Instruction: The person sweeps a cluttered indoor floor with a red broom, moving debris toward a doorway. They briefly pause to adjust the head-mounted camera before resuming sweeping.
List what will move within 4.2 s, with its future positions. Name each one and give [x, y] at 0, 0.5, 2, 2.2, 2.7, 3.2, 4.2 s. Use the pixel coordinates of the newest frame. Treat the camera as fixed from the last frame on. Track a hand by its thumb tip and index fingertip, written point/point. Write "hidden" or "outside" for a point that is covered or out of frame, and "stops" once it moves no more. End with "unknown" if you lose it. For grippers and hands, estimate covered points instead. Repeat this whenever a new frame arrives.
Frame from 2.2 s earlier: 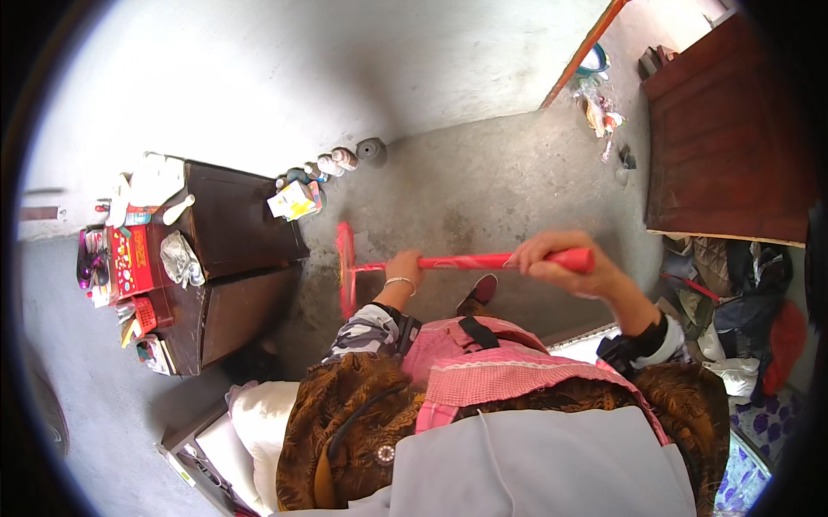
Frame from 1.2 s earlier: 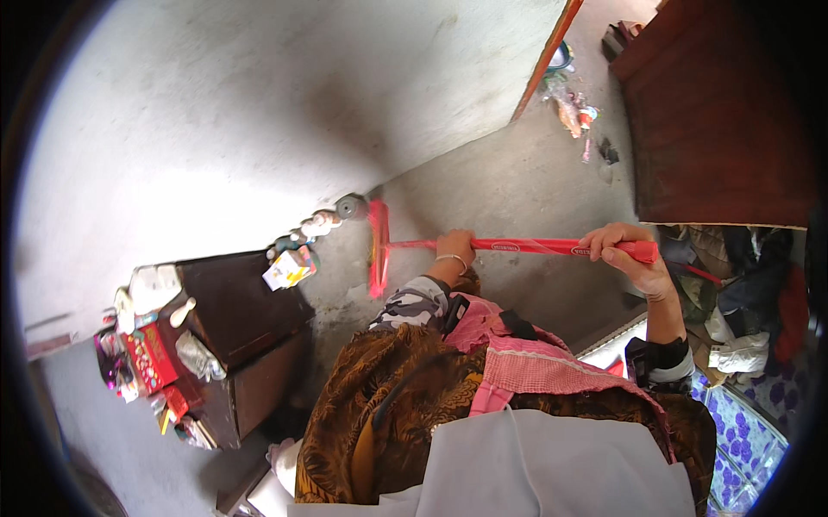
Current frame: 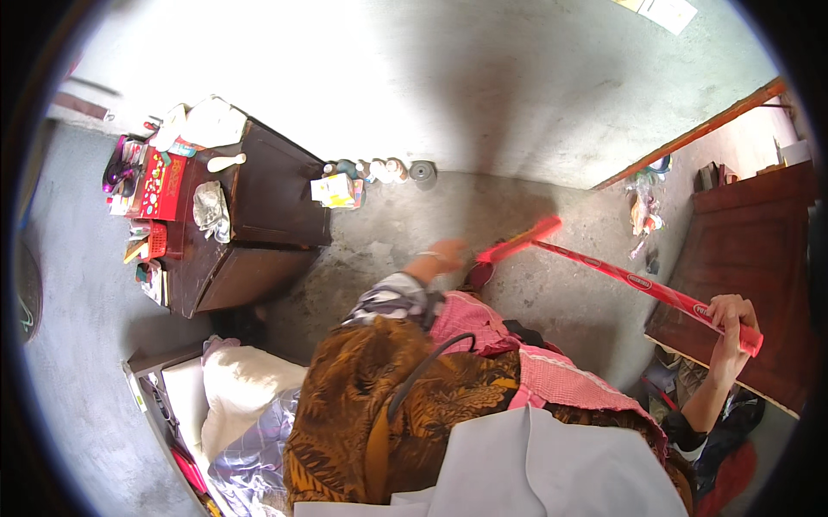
red broom: [615, 273] [592, 252] [554, 234] [554, 236] [542, 233] [530, 227] [542, 226]
left hand: [460, 263]/[463, 247] [288, 249]/[285, 241] [244, 234]/[235, 214] stops
right hand: [731, 309]/[725, 319] [751, 249]/[746, 272] [707, 195]/[700, 218] [705, 200]/[697, 224] [691, 204]/[685, 225] [682, 214]/[673, 238] [681, 186]/[675, 211]

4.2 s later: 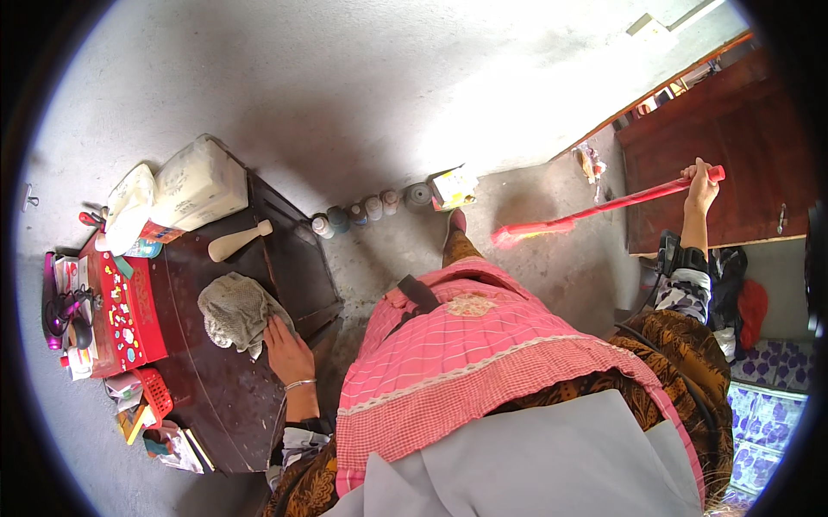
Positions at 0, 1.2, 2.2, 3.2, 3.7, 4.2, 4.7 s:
red broom: [618, 203] [633, 244] [521, 287] [478, 202] [486, 231] [540, 269] [616, 263]
left hand: [296, 337]/[275, 316] [369, 347]/[357, 326] [491, 295]/[482, 280] [460, 224]/[461, 224] [468, 249]/[469, 247] [509, 282]/[511, 276] [580, 264]/[581, 262]
right hand: [697, 157]/[700, 171] [753, 187]/[751, 211] [663, 212]/[651, 212] [573, 152]/[562, 149] [600, 196]/[585, 191] [669, 274]/[657, 260] [702, 291]/[694, 277]

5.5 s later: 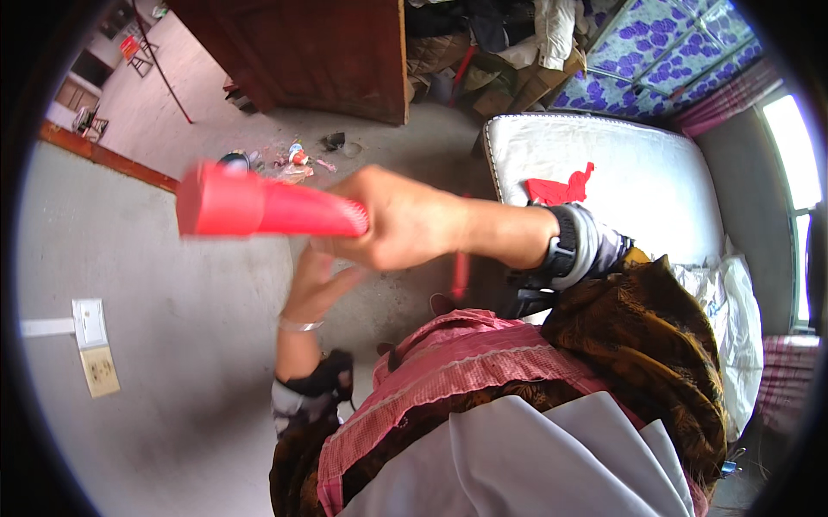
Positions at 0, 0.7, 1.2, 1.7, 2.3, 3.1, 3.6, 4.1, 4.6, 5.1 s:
red broom: [310, 215] [315, 281] [255, 241] [357, 247] [380, 240] [411, 265] [375, 257] [439, 243] [429, 246] [417, 264]
left hand: [363, 275]/[342, 215] [238, 289]/[241, 285] [157, 269]/[159, 255] [299, 242]/[303, 233] [329, 261]/[328, 255] [362, 259]/[366, 253] [310, 270]/[311, 270] [398, 264]/[395, 264] [387, 278]/[382, 277] [366, 298]/[364, 291]
right hand: [330, 250]/[339, 244] [357, 284]/[358, 279] [310, 246]/[314, 242] [402, 253]/[406, 249] [419, 236]/[417, 230] [451, 273]/[451, 269] [406, 259]/[407, 253] [470, 233]/[470, 227] [454, 240]/[455, 233] [439, 261]/[439, 257]

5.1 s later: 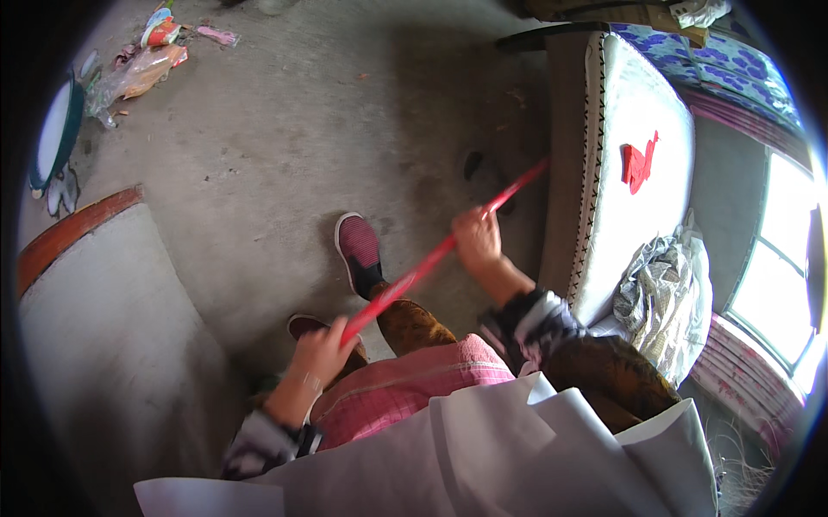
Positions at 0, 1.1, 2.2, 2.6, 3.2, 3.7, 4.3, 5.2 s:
red broom: [440, 252] [420, 191] [482, 199] [483, 248] [422, 291] [135, 485] [458, 465] [682, 479]
left hand: [357, 340]/[346, 323] [326, 232]/[311, 222] [390, 386]/[377, 365] [344, 491]/[330, 469] [337, 452]/[311, 437] unknown
right hand: [465, 235]/[464, 226] [453, 187]/[453, 178] [450, 245]/[449, 234] [417, 355]/[414, 347] [421, 253]/[423, 248] outside/[133, 509] [437, 410]/[434, 394] outside

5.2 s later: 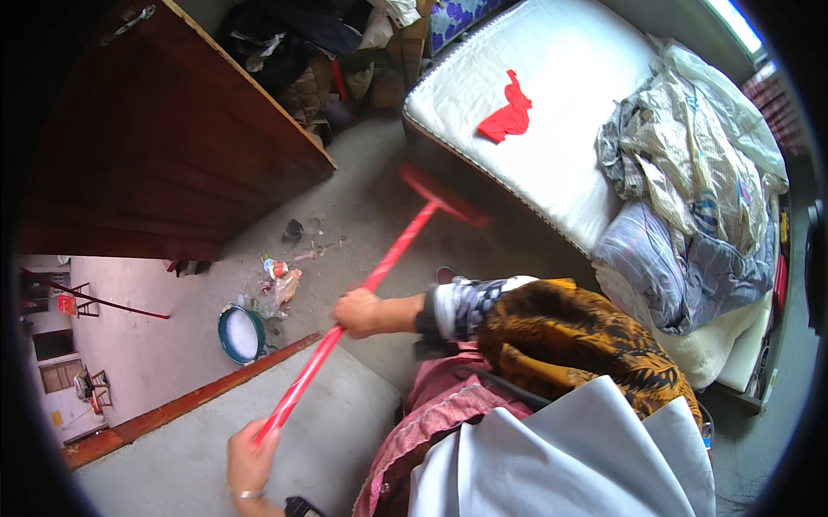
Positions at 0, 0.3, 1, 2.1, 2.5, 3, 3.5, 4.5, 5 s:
red broom: [373, 282] [387, 246] [241, 98] outside outside outside outside outside outside
left hand: [280, 430]/[277, 424] [279, 344]/[274, 343] [131, 105]/[125, 113] outside outside outside outside outside outside
right hand: [350, 332]/[351, 325] [361, 286]/[360, 284] [273, 124]/[268, 116] outside outside outside outside outside outside

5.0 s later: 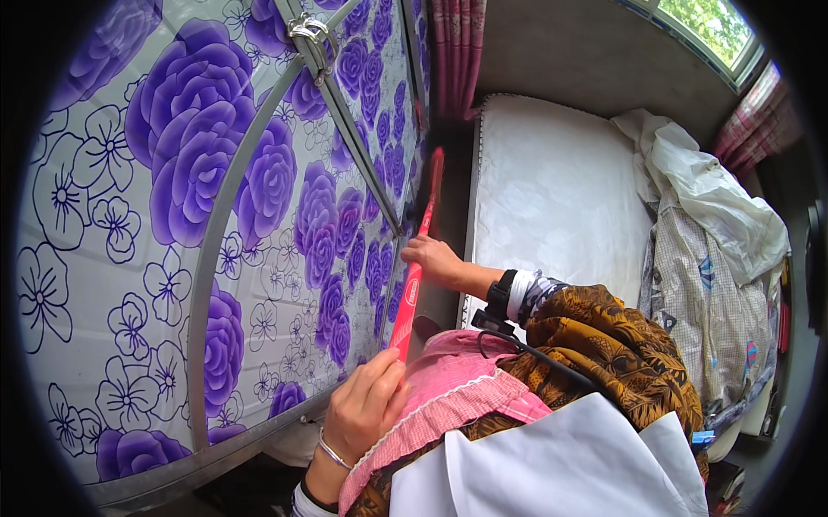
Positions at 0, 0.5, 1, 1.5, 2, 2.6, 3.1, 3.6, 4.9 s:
red broom: [414, 274] [419, 210] [441, 191] [435, 244] [449, 203] [443, 217] [450, 202] [444, 282] [426, 350]
left hand: [399, 382]/[398, 362] [406, 307]/[406, 282] [434, 287]/[425, 271] [409, 349]/[408, 338] [449, 238]/[448, 240] [421, 303]/[428, 304] [448, 262]/[455, 274] [418, 378]/[421, 388] [399, 467]/[406, 468]
right hand: [414, 269]/[412, 262] [421, 205]/[419, 203] [437, 222]/[438, 223] [428, 284]/[429, 284] [452, 207]/[449, 206] [437, 259]/[434, 258] [452, 235]/[450, 233] [433, 325]/[434, 326] [425, 394]/[422, 390]

